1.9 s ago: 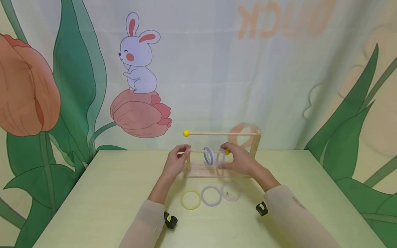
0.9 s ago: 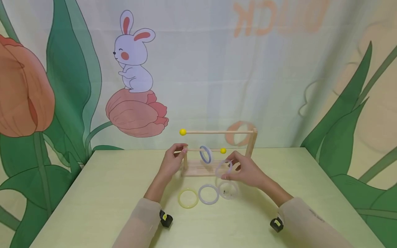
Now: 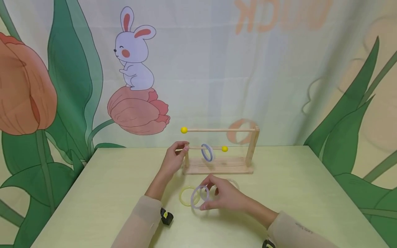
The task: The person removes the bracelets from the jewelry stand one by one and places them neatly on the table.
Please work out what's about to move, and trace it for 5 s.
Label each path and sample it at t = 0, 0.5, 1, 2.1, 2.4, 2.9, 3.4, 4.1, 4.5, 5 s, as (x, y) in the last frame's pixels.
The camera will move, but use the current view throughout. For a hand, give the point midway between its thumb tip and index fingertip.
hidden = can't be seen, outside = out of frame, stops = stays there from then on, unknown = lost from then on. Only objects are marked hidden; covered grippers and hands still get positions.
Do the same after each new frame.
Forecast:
lavender-gray bangle: (200, 198) (195, 207) (191, 214) (189, 215) (189, 217) stops
right hand: (201, 192) (195, 199) (192, 205) (192, 207) (192, 209) (194, 212) (194, 213) (200, 174) (205, 156) (206, 152)

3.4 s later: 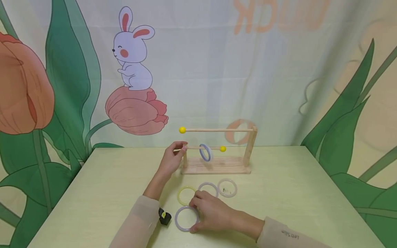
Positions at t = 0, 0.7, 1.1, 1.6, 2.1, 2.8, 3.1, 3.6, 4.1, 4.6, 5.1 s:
right hand: (192, 213) (198, 174) (203, 156) (204, 152) (203, 152) (203, 151) (205, 150) (206, 150) (204, 150) (206, 150) (212, 148)

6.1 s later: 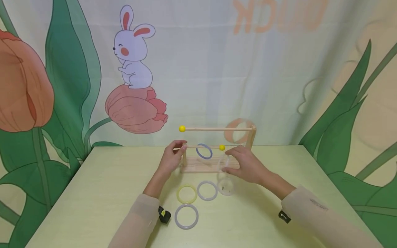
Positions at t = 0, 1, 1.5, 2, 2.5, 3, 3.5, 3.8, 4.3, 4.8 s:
translucent white bangle: (225, 163) (211, 208) (210, 211) stops
right hand: (222, 159) (211, 197) (210, 203) (209, 205) (209, 205) (209, 200) (206, 169) (206, 154) (203, 149) (205, 148)

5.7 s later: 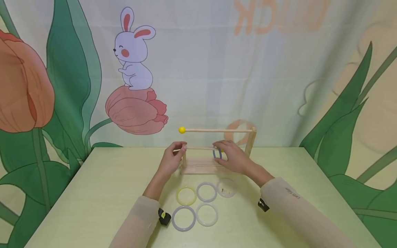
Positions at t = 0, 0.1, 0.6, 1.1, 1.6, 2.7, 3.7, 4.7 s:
blue bangle: (219, 154) (219, 154) (219, 154) (222, 154) (226, 165) (228, 203) (228, 206) (228, 207)
right hand: (213, 149) (214, 150) (215, 151) (219, 152) (224, 160) (225, 196) (226, 201) (226, 201)

